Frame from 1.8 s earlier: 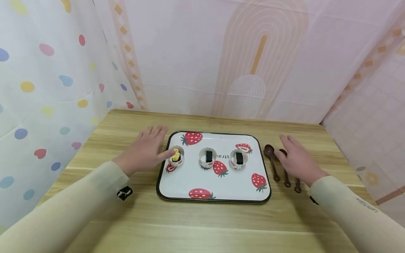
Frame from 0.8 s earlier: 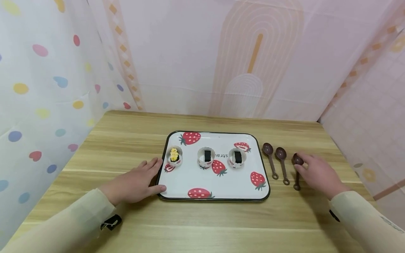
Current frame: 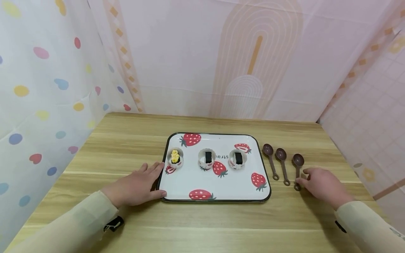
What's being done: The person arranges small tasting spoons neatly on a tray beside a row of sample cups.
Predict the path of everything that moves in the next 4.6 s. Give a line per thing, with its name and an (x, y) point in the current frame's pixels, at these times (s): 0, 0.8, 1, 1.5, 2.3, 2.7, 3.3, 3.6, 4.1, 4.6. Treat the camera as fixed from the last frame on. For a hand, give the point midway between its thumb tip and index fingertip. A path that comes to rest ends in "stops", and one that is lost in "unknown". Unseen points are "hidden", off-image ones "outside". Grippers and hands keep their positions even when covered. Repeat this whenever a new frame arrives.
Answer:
brown plastic spoon: (298, 171) (298, 171) (298, 171) (298, 171) (296, 171) (299, 167) (290, 157) (281, 155) (260, 154) (244, 154)
right hand: (290, 174) (286, 180) (286, 180) (287, 179) (286, 183) (288, 179) (277, 172) (268, 170) (249, 171) (234, 170)

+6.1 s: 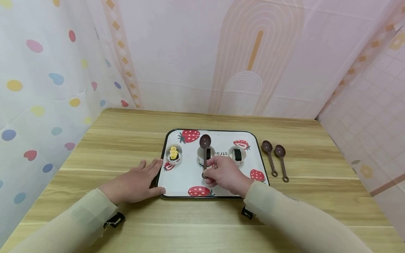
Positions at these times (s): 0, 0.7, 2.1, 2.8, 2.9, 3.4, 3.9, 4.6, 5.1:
brown plastic spoon: (205, 155) (194, 156) (190, 161) stops
right hand: (195, 171) (184, 171) (180, 177) (180, 178) stops

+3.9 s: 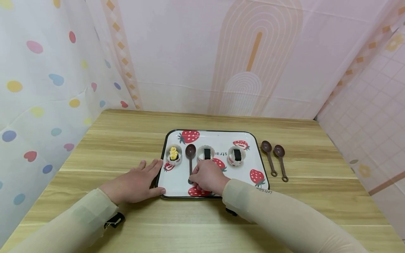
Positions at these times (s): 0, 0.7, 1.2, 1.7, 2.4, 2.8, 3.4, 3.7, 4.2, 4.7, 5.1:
right hand: (182, 180) (182, 180) (183, 180) (188, 166) (193, 151) (196, 149) (202, 147) unknown

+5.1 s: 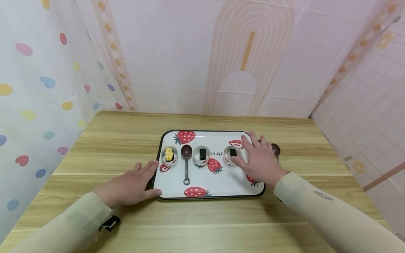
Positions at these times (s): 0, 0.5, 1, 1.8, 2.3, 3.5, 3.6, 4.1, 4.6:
right hand: (227, 147) (240, 145) (255, 147) (263, 150) (266, 154) (269, 172) stops

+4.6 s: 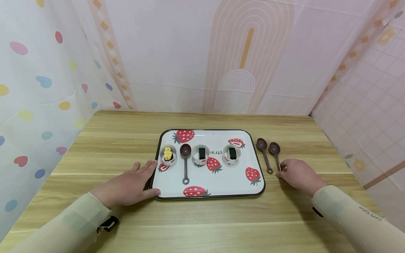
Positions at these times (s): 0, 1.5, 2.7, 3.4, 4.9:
brown plastic spoon: (277, 160) (279, 155) (263, 150) (251, 151) (231, 155)
right hand: (269, 172) (269, 170) (253, 167) (242, 168) (223, 173)

